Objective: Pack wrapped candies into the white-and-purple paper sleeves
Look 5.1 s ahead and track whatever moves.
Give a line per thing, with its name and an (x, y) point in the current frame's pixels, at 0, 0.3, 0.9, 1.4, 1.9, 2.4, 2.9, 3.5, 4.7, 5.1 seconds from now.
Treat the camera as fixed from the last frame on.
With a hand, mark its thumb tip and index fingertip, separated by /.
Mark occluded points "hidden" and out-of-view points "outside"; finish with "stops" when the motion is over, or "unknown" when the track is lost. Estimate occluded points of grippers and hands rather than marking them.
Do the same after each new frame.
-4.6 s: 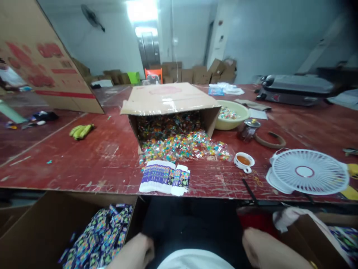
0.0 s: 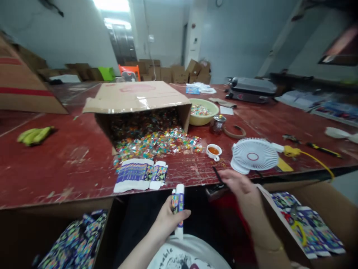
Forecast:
white-and-purple paper sleeve: (178, 208) (173, 205) (171, 207) (168, 203) (150, 198) (161, 191) (174, 199) (165, 193) (170, 196) (170, 198)
clear packet of colorful candies: hidden hidden hidden hidden (172, 149) (185, 185) (185, 184) (180, 192) hidden hidden
left hand: (189, 212)/(181, 205) (180, 212)/(172, 197) (176, 215)/(165, 190) (176, 208)/(161, 187) (157, 193)/(156, 190) (169, 195)/(160, 187) (177, 205)/(172, 193) (181, 195)/(177, 193) (175, 201)/(164, 183) (174, 203)/(165, 191)
right hand: (228, 182)/(225, 173) (178, 195)/(174, 192) (176, 201)/(172, 196) (176, 201)/(172, 197) (169, 156)/(170, 149) (188, 183)/(186, 181) (186, 177)/(188, 177) (179, 181)/(182, 184) (176, 186)/(174, 179) (175, 190)/(170, 186)

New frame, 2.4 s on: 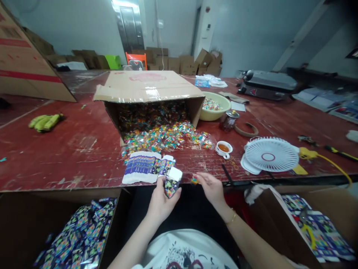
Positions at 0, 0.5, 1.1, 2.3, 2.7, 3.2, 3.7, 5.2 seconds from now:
white-and-purple paper sleeve: (172, 184) (184, 193) (177, 187) (182, 190) (182, 193) (182, 195) (145, 196) hidden
white-and-purple paper sleeve: hidden hidden hidden (168, 171) (168, 171) (168, 171) (168, 171) (187, 195)
left hand: (180, 189)/(170, 180) (187, 199)/(182, 187) (195, 190)/(190, 188) (186, 196)/(175, 177) (184, 197)/(176, 184) (186, 200)/(173, 177) (148, 199)/(142, 188) (189, 203)/(184, 183)
right hand: (199, 179)/(196, 176) (200, 172)/(201, 173) (193, 176)/(195, 179) (190, 182)/(187, 174) (189, 185)/(182, 181) (186, 190)/(184, 184) (175, 181)/(174, 170) (196, 179)/(191, 183)

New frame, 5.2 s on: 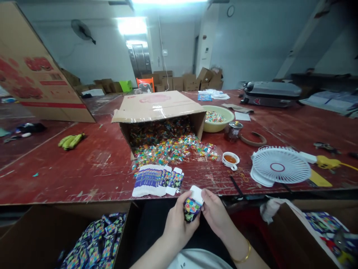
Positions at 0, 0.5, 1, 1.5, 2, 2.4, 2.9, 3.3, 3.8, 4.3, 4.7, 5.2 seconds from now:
white-and-purple paper sleeve: (192, 205) (190, 210) (193, 206) (183, 211) (183, 211) (184, 212) (186, 211) (182, 217) (181, 213) (186, 198) stops
clear packet of colorful candies: hidden hidden hidden hidden hidden hidden (208, 176) (210, 175) (212, 176) (201, 191) (204, 194) (205, 194)
left hand: (196, 215)/(190, 194) (195, 214)/(181, 193) (198, 212)/(187, 190) (184, 197)/(182, 196) (188, 200)/(181, 195) (188, 201)/(185, 203) (193, 203)/(187, 201) (190, 207)/(185, 201) (193, 207)/(186, 197) (201, 196)/(193, 189) (203, 197)/(193, 189) (204, 198)/(194, 190)
right hand: (201, 190)/(197, 194) (193, 205)/(188, 200) (196, 198)/(192, 198) (194, 164)/(192, 161) (189, 160)/(193, 155) (200, 178)/(200, 169) (209, 172)/(214, 171) (215, 172)/(212, 168) (213, 170)/(209, 173) (205, 188)/(200, 187) stops

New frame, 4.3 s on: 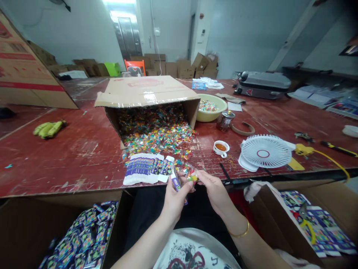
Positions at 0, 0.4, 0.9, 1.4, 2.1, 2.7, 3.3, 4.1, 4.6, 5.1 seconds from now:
white-and-purple paper sleeve: (177, 184) (178, 184) (179, 185) (173, 195) (172, 197) (172, 195) (174, 197) (171, 180) (172, 180) (162, 186)
clear packet of colorful candies: hidden hidden hidden hidden hidden hidden (182, 153) (186, 171) (186, 176) (208, 114)
left hand: (192, 182)/(184, 175) (194, 183)/(184, 176) (195, 183)/(185, 177) (181, 183)/(177, 184) (180, 188)/(174, 185) (176, 186)/(174, 188) (180, 188)/(177, 188) (186, 175)/(177, 173) (187, 176)/(178, 174) (174, 180)/(166, 178)
right hand: (196, 174)/(191, 174) (197, 173)/(193, 173) (198, 172)/(193, 174) (198, 177)/(196, 172) (214, 115)/(212, 117) (183, 157)/(189, 151) (179, 153)/(182, 153) (186, 165)/(188, 166) (184, 173)/(186, 174) (206, 113)/(207, 113)

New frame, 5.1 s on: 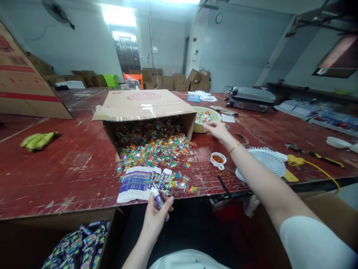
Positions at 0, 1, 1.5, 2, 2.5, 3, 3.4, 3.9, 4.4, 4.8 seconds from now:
white-and-purple paper sleeve: (160, 203) (176, 202) (179, 205) (176, 208) (178, 205) (172, 207) (91, 229) hidden hidden hidden
white-and-purple paper sleeve: hidden (165, 181) (165, 181) (165, 181) (165, 181) (165, 181) (164, 182) (173, 171) (179, 198) (180, 214)
left hand: (172, 196)/(164, 193) (182, 206)/(173, 194) (181, 210)/(172, 189) (183, 210)/(169, 195) (181, 209)/(174, 194) (178, 209)/(166, 190) (102, 224)/(87, 215) (175, 179)/(169, 164) (181, 208)/(180, 197) (183, 224)/(177, 201)
right hand: (203, 126)/(204, 125) (182, 187)/(186, 188) (180, 198)/(180, 207) (180, 203)/(174, 198) (181, 193)/(179, 192) (176, 212)/(170, 200) (158, 185)/(164, 174) (173, 165)/(177, 166) (182, 197)/(182, 190) (184, 200)/(183, 203)

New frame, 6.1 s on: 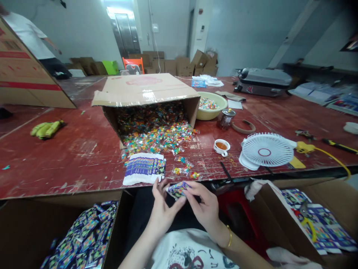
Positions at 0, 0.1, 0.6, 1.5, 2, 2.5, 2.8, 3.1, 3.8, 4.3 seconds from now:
white-and-purple paper sleeve: (177, 191) (178, 197) (171, 186) (184, 200) (184, 200) (182, 193) (181, 194) (180, 197) hidden hidden
left hand: (180, 194)/(167, 180) (173, 189)/(183, 194) (182, 190)/(175, 185) (185, 206)/(181, 193) (185, 204)/(179, 187) (186, 199)/(177, 180) (186, 200)/(177, 181) (183, 201)/(180, 187) (120, 201)/(112, 191) (166, 169)/(153, 158)
right hand: (185, 197)/(183, 195) (184, 209)/(178, 207) (203, 175)/(200, 175) (186, 191)/(182, 190) (186, 192)/(184, 189) (186, 193)/(185, 184) (186, 198)/(184, 188) (181, 198)/(181, 192) (172, 206)/(172, 206) (157, 164)/(161, 160)

